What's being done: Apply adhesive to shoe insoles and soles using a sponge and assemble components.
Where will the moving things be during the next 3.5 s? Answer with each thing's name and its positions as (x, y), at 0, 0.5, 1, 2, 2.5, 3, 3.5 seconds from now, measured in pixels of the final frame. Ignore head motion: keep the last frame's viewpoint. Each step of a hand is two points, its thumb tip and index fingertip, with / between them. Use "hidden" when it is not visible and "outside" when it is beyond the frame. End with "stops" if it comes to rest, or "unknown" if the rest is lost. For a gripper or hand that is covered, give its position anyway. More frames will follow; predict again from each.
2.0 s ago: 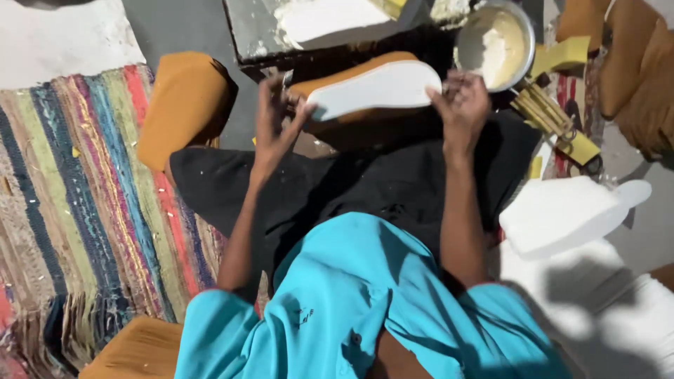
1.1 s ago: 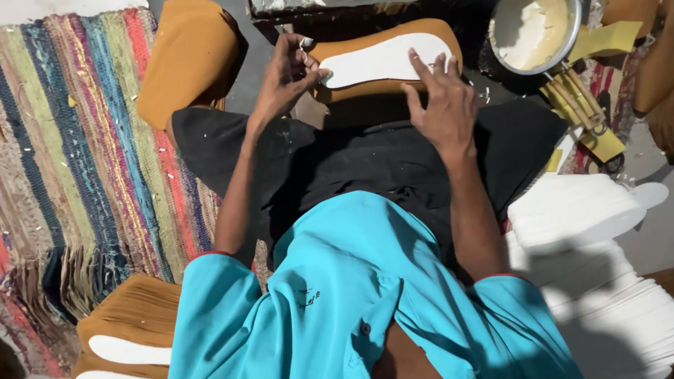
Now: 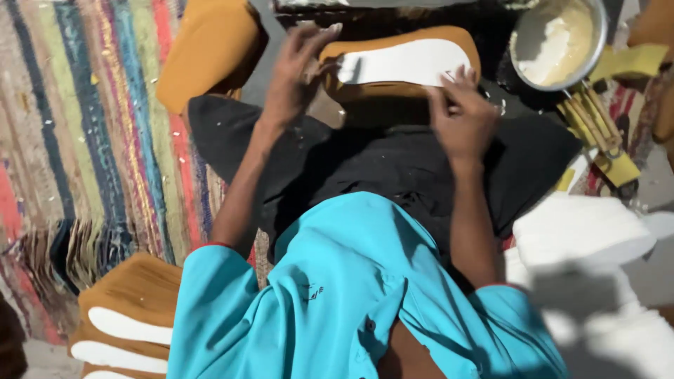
tan sole-shaped piece: (209, 51) (194, 61) (260, 30) (407, 61) (396, 65) (402, 60) (402, 60)
left hand: (313, 74)/(331, 37) (200, 39)/(194, 25) (254, 42)/(257, 24) (321, 69)/(316, 48) (322, 72)/(314, 58) (319, 61)/(301, 38) (337, 8)/outside
right hand: (439, 92)/(447, 74) (517, 108)/(518, 103) (455, 90)/(477, 78) (448, 69)/(454, 60) (443, 72)/(456, 70) (479, 79)/(490, 82) outside

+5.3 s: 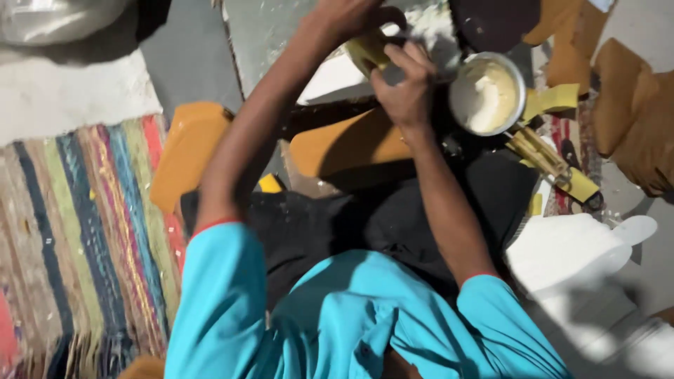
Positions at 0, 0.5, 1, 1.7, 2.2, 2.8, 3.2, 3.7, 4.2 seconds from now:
yellow sponge: (365, 52) (400, 92) (470, 47) (406, 34) hidden hidden hidden hidden hidden
white insole: (339, 74) (339, 74) (339, 74) (332, 132) (375, 125) (365, 130) (360, 129) (360, 132) (358, 127)
left hand: (385, 21)/(376, 7) (322, 70)/(333, 54) (303, 78)/(305, 68) (266, 154)/(259, 144) (314, 135)/(294, 112) (315, 138)/(296, 122) (318, 140)/(301, 123) (314, 143)/(300, 127) (261, 122)/(250, 111)
right hand: (383, 69)/(390, 50) (380, 112)/(383, 90) (454, 62)/(477, 40) (402, 133)/(402, 110) (421, 119)/(434, 101) (403, 145)/(404, 133) (388, 150)/(387, 131) (388, 152)/(388, 135) (448, 149)/(442, 144)

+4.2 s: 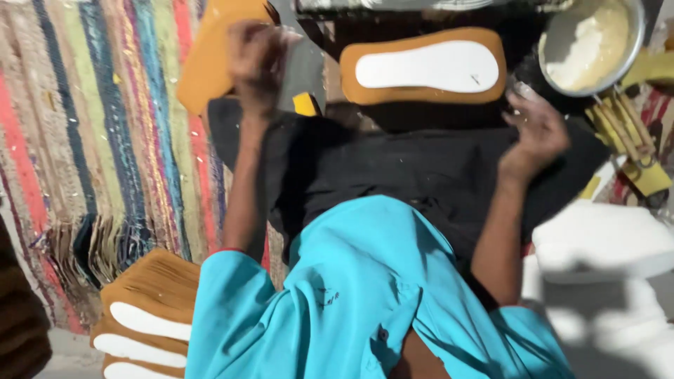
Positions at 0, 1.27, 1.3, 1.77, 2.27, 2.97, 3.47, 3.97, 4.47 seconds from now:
yellow sponge: hidden hidden hidden hidden outside (604, 9) outside outside outside
tan sole-shaped piece: (216, 55) (443, 83) (447, 63) (425, 52) (413, 58) stops
left hand: (290, 35)/(279, 18) (348, 84)/(347, 63) (351, 73)/(350, 51) (346, 49)/(338, 30) outside outside (371, 2)/outside (349, 9)/outside outside
right hand: (515, 101)/(509, 94) (496, 79)/(502, 68) (495, 72)/(501, 63) (479, 55)/(498, 48) outside (585, 30)/(605, 15) outside outside outside

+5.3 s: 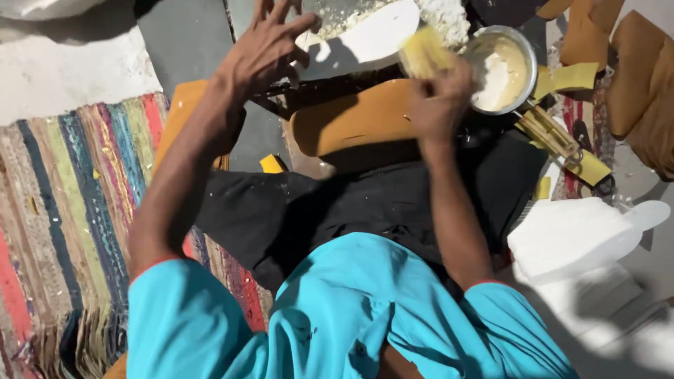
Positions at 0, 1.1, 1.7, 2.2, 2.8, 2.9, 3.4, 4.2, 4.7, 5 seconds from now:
yellow sponge: (424, 54) (380, 33) (380, 33) (380, 33) (380, 33) (380, 33) (380, 33) (380, 33) (380, 33) (397, 28)
white insole: (360, 41) (298, 133) (358, 124) (355, 116) (359, 115) (358, 116) (361, 113) (361, 113) (361, 113) hidden
tan sole-shaped piece: (182, 116) (182, 116) (182, 116) (182, 116) (182, 116) (182, 116) (182, 116) (231, 120) (368, 148) (371, 109)
left hand: (297, 69)/(301, 61) (241, 132)/(226, 124) (297, 132)/(277, 115) (308, 124)/(291, 106) (312, 123)/(293, 108) (311, 125)/(292, 109) (227, 97)/(219, 89) (230, 141)/(236, 133) (305, 174)/(306, 151) (307, 119)/(301, 105)
right hand: (420, 75)/(426, 59) (377, 96)/(388, 57) (411, 114)/(423, 94) (406, 125)/(404, 115) (381, 133)/(386, 112) (381, 134)/(386, 113) (469, 131)/(464, 122) (407, 166)/(425, 156) (413, 135)/(414, 130) (418, 101)/(425, 98)

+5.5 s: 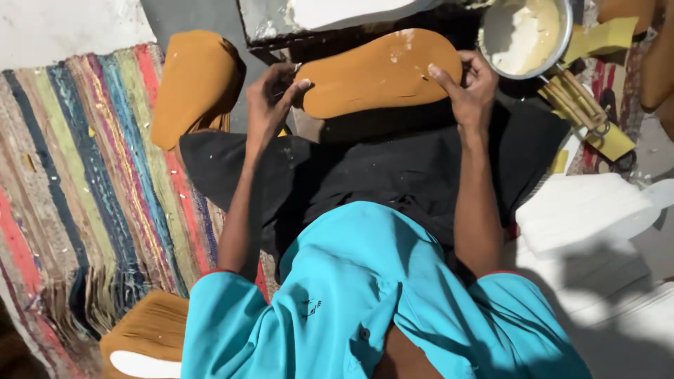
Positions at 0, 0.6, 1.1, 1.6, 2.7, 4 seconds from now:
yellow sponge: outside outside outside outside (365, 37) outside
white insole: (348, 9) (348, 9) (348, 9) (348, 9) (348, 9) (348, 105)
left hand: (303, 82)/(298, 73) (308, 26)/(314, 13) (299, 27)/(312, 10) (317, 34)/(327, 17) unknown
right hand: (435, 70)/(448, 61) outside (526, 8)/outside outside (366, 71)/(362, 47) (412, 103)/(423, 82)

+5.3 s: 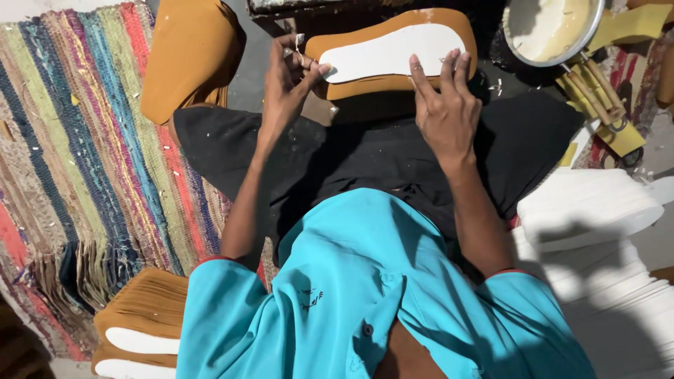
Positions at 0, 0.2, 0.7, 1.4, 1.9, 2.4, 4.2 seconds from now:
white insole: (392, 54) (390, 51) (395, 51) (393, 68) (393, 68) (393, 68) hidden
tan sole-shaped piece: (186, 56) (186, 56) (186, 56) (186, 56) (190, 46) (157, 33) (395, 52)
left hand: (323, 66)/(301, 41) (322, 70)/(301, 44) (329, 60)/(293, 14) (325, 203)/(356, 168) (197, 37)/(175, 20) (163, 49)/(151, 41) (318, 1)/outside
right hand: (417, 85)/(411, 56) (416, 84)/(410, 57) (418, 81)/(415, 54) (497, 93)/(506, 92) (537, 94)/(525, 93) (503, 93)/(508, 94) unknown

